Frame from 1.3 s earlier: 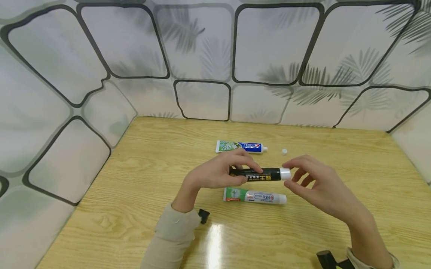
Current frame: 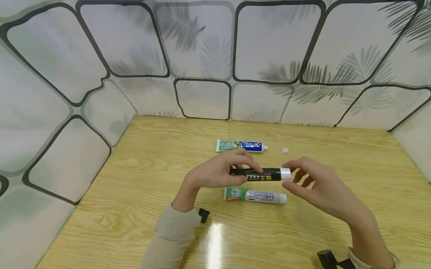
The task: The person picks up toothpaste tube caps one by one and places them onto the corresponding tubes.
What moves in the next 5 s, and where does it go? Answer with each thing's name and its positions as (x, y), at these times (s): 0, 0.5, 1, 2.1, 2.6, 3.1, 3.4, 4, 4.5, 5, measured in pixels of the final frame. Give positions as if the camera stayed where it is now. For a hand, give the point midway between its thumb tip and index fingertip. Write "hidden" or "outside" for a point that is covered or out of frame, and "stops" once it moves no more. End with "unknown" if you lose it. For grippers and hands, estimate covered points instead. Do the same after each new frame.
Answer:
right hand: (283, 178) (282, 178) (282, 173) (281, 174) (281, 171) (284, 167) (288, 168) (285, 161) stops

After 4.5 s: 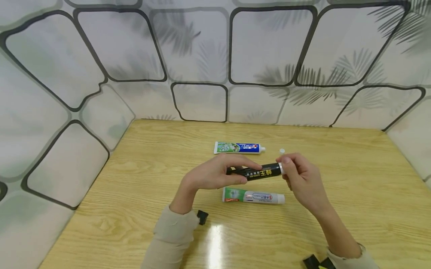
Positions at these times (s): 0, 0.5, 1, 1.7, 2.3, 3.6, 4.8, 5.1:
black toothpaste tube: (252, 173) (252, 173) (253, 171) (254, 171) (259, 168) (255, 164) (251, 170) (251, 171)
wide white toothpaste cap: (282, 168) (282, 167) (285, 166) (286, 164) (297, 160) (286, 166) (278, 173) (278, 173)
left hand: (254, 175) (254, 175) (251, 172) (252, 171) (246, 170) (238, 162) (235, 165) (234, 165)
right hand: (280, 161) (281, 162) (282, 159) (283, 158) (294, 153) (281, 166) (277, 172) (277, 171)

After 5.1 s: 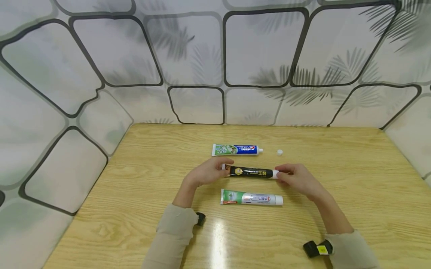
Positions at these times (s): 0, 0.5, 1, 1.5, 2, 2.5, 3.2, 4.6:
blue and green Crest toothpaste tube: (236, 150) (236, 150) (236, 150) (236, 150) (236, 150) (237, 152) (239, 156) (244, 163)
left hand: (232, 166) (232, 167) (232, 167) (230, 165) (235, 149) (244, 149) (245, 155) (251, 155)
right hand: (275, 172) (277, 170) (276, 170) (280, 171) (285, 158) (282, 154) (280, 153) (283, 150)

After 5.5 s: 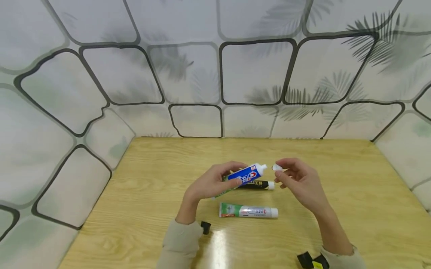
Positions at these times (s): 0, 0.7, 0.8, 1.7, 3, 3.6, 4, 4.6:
small white toothpaste cap: (277, 167) (280, 170) (280, 170) (278, 172) (273, 175) (272, 176) stops
left hand: (245, 174) (242, 176) (242, 176) (244, 177) (248, 180) stops
right hand: (276, 169) (279, 171) (280, 172) (279, 173) (274, 176) (273, 177) stops

